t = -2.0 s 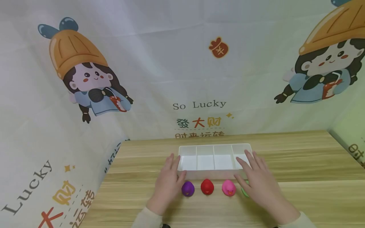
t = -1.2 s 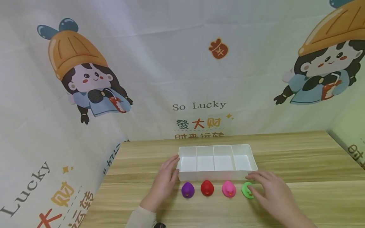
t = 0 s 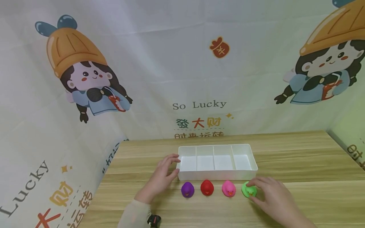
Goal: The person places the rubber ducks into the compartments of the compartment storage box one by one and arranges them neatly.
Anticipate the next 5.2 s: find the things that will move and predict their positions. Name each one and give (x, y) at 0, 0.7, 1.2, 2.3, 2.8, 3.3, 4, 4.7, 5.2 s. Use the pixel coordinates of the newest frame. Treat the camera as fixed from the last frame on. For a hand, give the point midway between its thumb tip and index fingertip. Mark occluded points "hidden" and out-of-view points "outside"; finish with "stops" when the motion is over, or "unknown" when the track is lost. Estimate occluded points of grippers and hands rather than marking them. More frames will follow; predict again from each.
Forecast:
green rubber duck: (249, 189) (248, 188) (245, 187) (236, 178) (229, 177) (221, 174) (211, 171) (205, 167) (201, 164)
right hand: (239, 186) (237, 184) (234, 181) (225, 172) (218, 171) (211, 169) (202, 166) (196, 162) (193, 160)

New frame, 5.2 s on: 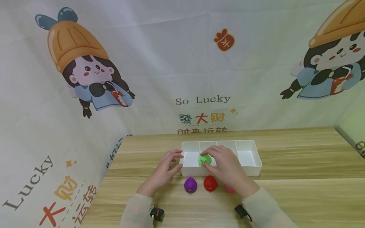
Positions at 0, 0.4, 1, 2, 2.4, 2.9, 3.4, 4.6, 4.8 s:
green rubber duck: (205, 160) (200, 158) (195, 156) (192, 158) stops
right hand: (196, 157) (192, 155) (187, 152) (184, 155) (184, 156) (184, 156) (184, 156) (193, 155) (196, 155)

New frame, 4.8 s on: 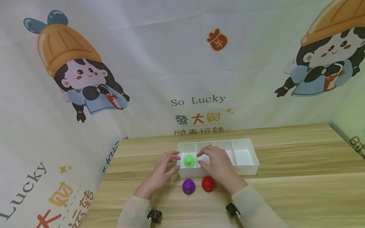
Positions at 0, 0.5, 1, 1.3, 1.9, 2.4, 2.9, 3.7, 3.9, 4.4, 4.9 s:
right hand: (193, 156) (199, 157) (205, 157) (206, 158) (210, 162) (213, 165) (215, 168) (220, 175) (220, 177) (222, 181) (223, 181)

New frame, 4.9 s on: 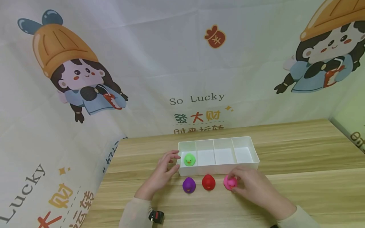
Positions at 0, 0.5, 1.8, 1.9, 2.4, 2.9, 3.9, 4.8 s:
pink rubber duck: (230, 182) (230, 182) (226, 180) (225, 179) (224, 178) (221, 175) (216, 167) (211, 162)
right hand: (223, 180) (220, 179) (216, 174) (216, 174) (215, 172) (212, 170) (209, 163) (203, 158)

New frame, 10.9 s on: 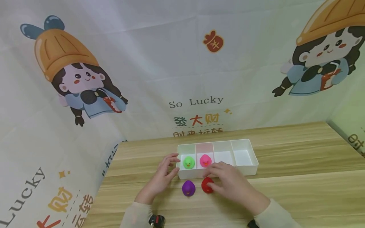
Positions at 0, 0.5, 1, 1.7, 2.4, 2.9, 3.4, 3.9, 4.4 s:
red rubber duck: (208, 185) (208, 185) (208, 186) (207, 185) (207, 185) (208, 185) (207, 183) (207, 180) (208, 175)

